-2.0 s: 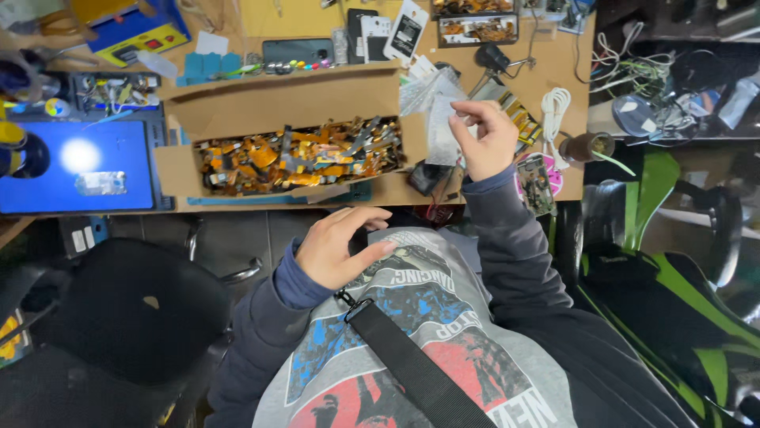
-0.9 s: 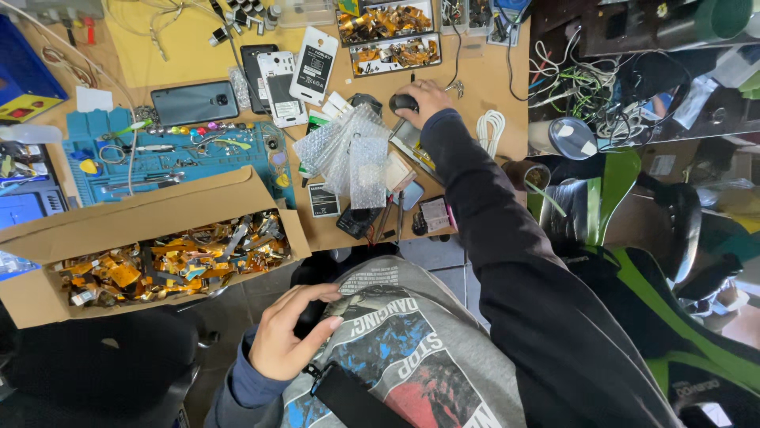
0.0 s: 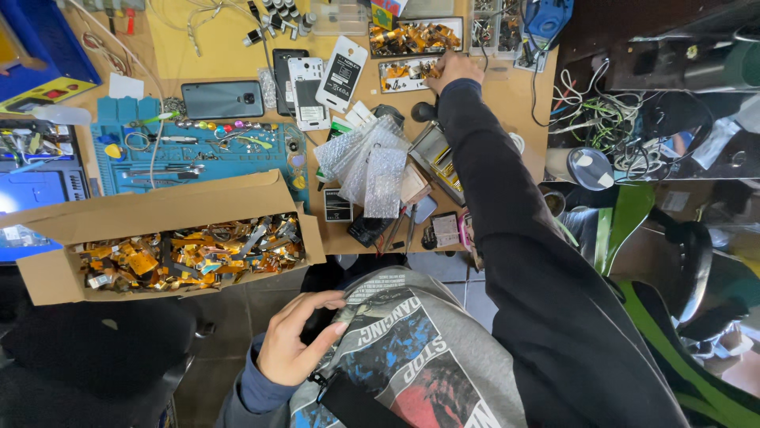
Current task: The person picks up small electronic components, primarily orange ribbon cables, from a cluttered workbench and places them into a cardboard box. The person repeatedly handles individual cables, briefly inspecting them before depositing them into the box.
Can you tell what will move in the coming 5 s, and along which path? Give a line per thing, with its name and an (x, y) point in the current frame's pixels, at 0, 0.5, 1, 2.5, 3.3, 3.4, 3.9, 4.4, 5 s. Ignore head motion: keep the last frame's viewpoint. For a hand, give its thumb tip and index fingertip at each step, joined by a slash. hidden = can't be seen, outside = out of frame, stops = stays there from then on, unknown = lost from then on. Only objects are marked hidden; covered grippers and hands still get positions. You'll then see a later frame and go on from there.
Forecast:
black and orange flex cable: hidden (436, 67) (445, 74) (231, 308) (240, 340) (246, 339) (265, 339) (300, 232) hidden
left hand: (340, 324)/(340, 297) (345, 325)/(344, 298) (347, 327)/(347, 298) (203, 313)/(206, 305) (207, 361)/(215, 370) (214, 359)/(222, 367) (234, 355)/(244, 363) (230, 353)/(231, 347) (286, 351)/(288, 336)
right hand: (426, 80)/(438, 71) (437, 71)/(441, 69) (450, 61)/(455, 52) (281, 313)/(287, 294) (281, 295)/(267, 293) (274, 306)/(268, 302) (286, 314)/(290, 311) (305, 223)/(317, 228) (456, 174)/(446, 159)

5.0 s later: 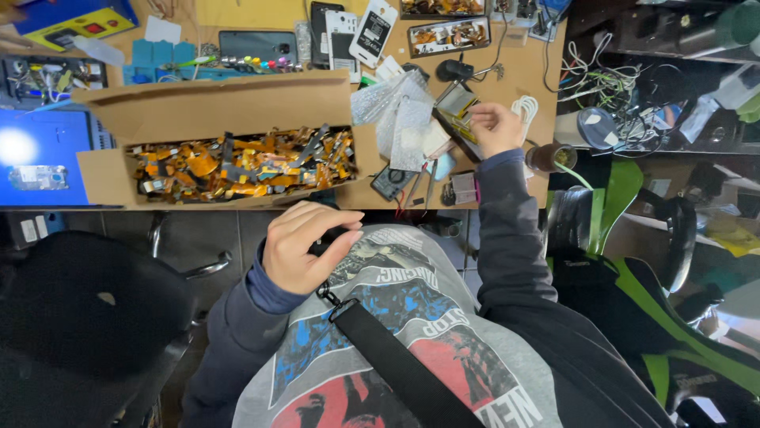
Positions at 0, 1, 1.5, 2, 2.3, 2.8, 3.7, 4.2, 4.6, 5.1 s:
wide silver and orange ribbon cable: hidden hidden (458, 22) (393, 118) (323, 182) (285, 231) (229, 181) (238, 143) (223, 150) (218, 155)
left hand: (357, 231)/(357, 221) (374, 218)/(372, 211) (385, 215)/(386, 202) (341, 199)/(342, 180) (296, 190)/(318, 190) (263, 240)/(266, 235) (191, 182)/(181, 161) (204, 135)/(196, 131) (182, 145)/(178, 146) (267, 242)/(269, 234)
right hand: (480, 125)/(471, 110) (435, 43)/(433, 40) (453, 20)/(460, 15) (398, 99)/(384, 97) (337, 173)/(325, 153) (317, 211)/(319, 207) (259, 177)/(259, 161) (260, 137)/(273, 138) (261, 143)/(268, 139) (394, 151)/(378, 145)

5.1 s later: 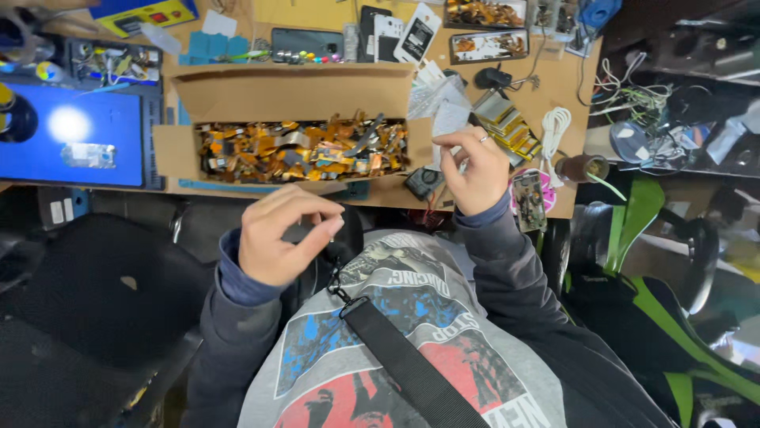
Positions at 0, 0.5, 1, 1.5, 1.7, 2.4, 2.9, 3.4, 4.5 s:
narrow orange ribbon cable: hidden hidden hidden hidden hidden (501, 41) (499, 25) (349, 202) (310, 252)
left hand: (341, 220)/(342, 214) (419, 218)/(426, 207) (439, 212)/(436, 205) (435, 213)/(432, 206) (432, 212)/(428, 206) (436, 211)/(433, 206) (404, 182)/(407, 182) (324, 172)/(368, 165) (311, 221)/(339, 229)
right hand: (450, 148)/(437, 140) (479, 115)/(474, 107) (508, 73)/(511, 63) (493, 57)/(491, 46) (493, 60)/(496, 53) (508, 32)/(507, 31) (501, 25)/(498, 28) (353, 203)/(354, 195) (335, 222)/(337, 222)

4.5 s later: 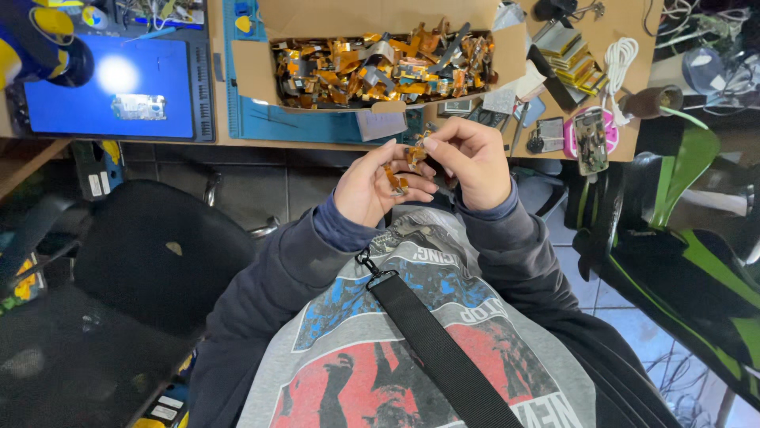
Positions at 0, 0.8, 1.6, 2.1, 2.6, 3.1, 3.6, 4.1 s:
small orange flex piece with connector: (416, 153) (502, 147) (564, 163) (569, 155) hidden hidden hidden hidden
short orange flex piece with silver tip: hidden (453, 146) (494, 141) (510, 141) (518, 136) (517, 131) (556, 136) (592, 165)
narrow orange ribbon cable: (394, 181) (439, 165) (476, 156) (492, 157) (499, 152) (485, 155) (480, 147) (466, 147)
left hand: (396, 146)/(424, 155) (447, 134)/(455, 146) (484, 130)/(490, 138) (500, 133)/(505, 144) (514, 124)/(517, 136) (503, 122)/(508, 135) (497, 116)/(511, 125) (477, 117)/(492, 123)
right hand: (427, 142)/(428, 143) (514, 141)/(515, 145) (572, 159)/(572, 162) (573, 152)/(572, 159) (582, 135)/(582, 127) (531, 132)/(532, 132) (573, 160)/(564, 145) (593, 169)/(597, 170)

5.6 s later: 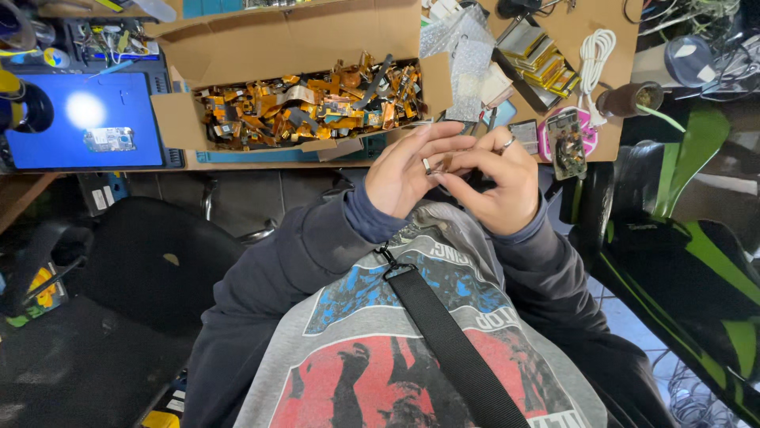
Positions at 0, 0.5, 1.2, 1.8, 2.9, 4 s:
narrow orange ribbon cable: (432, 168) (470, 129) (457, 128) (430, 131) (445, 118) (430, 138)
tiny black and silver component: hidden (409, 162) (401, 164) hidden (386, 165) hidden
left hand: (426, 133)/(456, 127) (393, 125)/(438, 119) (409, 144)/(428, 124) (419, 144)/(422, 141) (402, 138)/(415, 126) (415, 148)/(418, 140)
right hand: (437, 173)/(442, 165) (468, 147)/(472, 149) (455, 144)/(458, 151) (434, 143)/(434, 151) (440, 127)/(441, 129) (426, 127)/(432, 156)

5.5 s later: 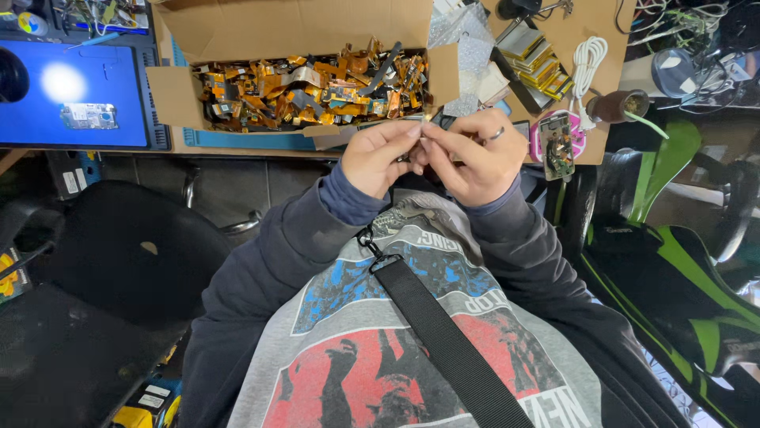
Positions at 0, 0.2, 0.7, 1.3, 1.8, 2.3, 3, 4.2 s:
narrow orange ribbon cable: (425, 122) (433, 127) (440, 126) (439, 91) (418, 86) hidden hidden hidden
tiny black and silver component: (401, 158) hidden hidden hidden (379, 167) (401, 167) (463, 157) (488, 144)
left hand: (416, 131)/(429, 128) (423, 136)/(430, 125) (425, 136)/(431, 127) (414, 152)/(419, 155) (398, 139)/(408, 142) (421, 147)/(428, 150) (476, 139)/(490, 148) (481, 104)/(507, 125)
right hand: (433, 135)/(426, 123) (433, 128)/(438, 135) (437, 131)/(435, 138) (445, 82)/(451, 83) (424, 89)/(420, 79) (448, 140)/(439, 135) (529, 157)/(524, 158) (508, 142)/(507, 131)

